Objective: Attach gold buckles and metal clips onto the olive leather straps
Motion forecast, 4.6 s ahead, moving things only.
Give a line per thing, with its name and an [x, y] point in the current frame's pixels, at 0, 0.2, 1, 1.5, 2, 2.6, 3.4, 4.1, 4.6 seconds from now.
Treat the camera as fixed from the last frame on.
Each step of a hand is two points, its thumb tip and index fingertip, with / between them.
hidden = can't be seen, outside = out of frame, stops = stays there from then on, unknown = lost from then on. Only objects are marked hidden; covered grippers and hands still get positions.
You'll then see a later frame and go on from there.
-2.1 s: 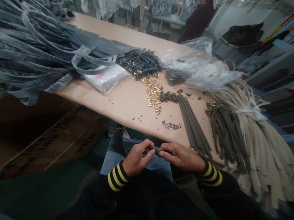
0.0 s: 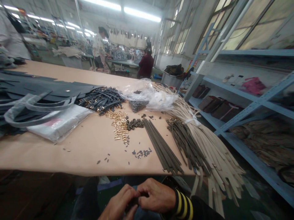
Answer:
olive leather strap with gold buckle: [136, 199] [139, 195] hidden hidden [173, 142] stops
olive leather strap: hidden hidden [159, 136] [140, 151] [110, 204] [116, 199] [115, 200] [118, 197] [120, 192]
left hand: [133, 205]/[140, 202] [133, 201]/[139, 202] [125, 156]/[127, 156] [110, 158]/[115, 158] [102, 189]/[101, 200] [110, 198]/[115, 196] [110, 188]/[112, 188] [106, 192]/[110, 189] [112, 186]/[113, 183]
right hand: [142, 202]/[144, 207] [144, 199]/[145, 203] [155, 133]/[156, 134] [141, 153]/[144, 153] [108, 207]/[111, 205] [112, 202]/[116, 200] [113, 203]/[116, 199] [120, 199]/[114, 197] [119, 193]/[121, 197]

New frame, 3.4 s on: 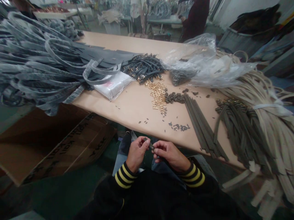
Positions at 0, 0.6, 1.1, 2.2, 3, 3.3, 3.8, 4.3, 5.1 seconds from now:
olive leather strap: [153, 149] [154, 148] [156, 146] [179, 123] [170, 137] [167, 138] [166, 142] [164, 140] [172, 126]
small olive keeper loop: hidden hidden hidden [173, 96] [164, 134] [163, 135] [163, 142] [166, 135] [170, 124]
left hand: [150, 140]/[150, 141] [146, 142]/[148, 142] [151, 140]/[151, 138] [172, 100]/[175, 101] [166, 133]/[164, 131] [164, 134]/[163, 132] [165, 140]/[164, 140] [166, 137]/[162, 142] [167, 116]/[166, 122]
right hand: [153, 150]/[153, 149] [156, 150]/[151, 147] [156, 146]/[156, 149] [178, 121]/[176, 125] [171, 138]/[173, 143] [168, 138]/[171, 145] [166, 143]/[168, 150] [164, 141]/[164, 144] [173, 124]/[173, 130]

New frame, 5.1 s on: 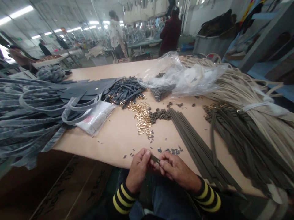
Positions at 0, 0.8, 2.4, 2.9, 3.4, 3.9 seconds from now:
olive leather strap: [158, 161] [167, 158] [162, 186] [164, 199] [160, 202] [156, 203]
small olive keeper loop: [155, 159] [165, 156] hidden hidden hidden hidden
gold buckle: hidden [148, 139] [153, 196] [153, 199] [157, 206] [160, 206]
left hand: [150, 149]/[151, 156] [150, 140]/[149, 145] [152, 199]/[150, 200] [151, 198]/[151, 199] [160, 209]/[157, 213] [154, 202]/[153, 204]
right hand: [158, 161]/[161, 166] [161, 160]/[162, 162] [158, 183]/[158, 184] [162, 205]/[166, 204] [159, 208]/[156, 195] [161, 206]/[159, 211]

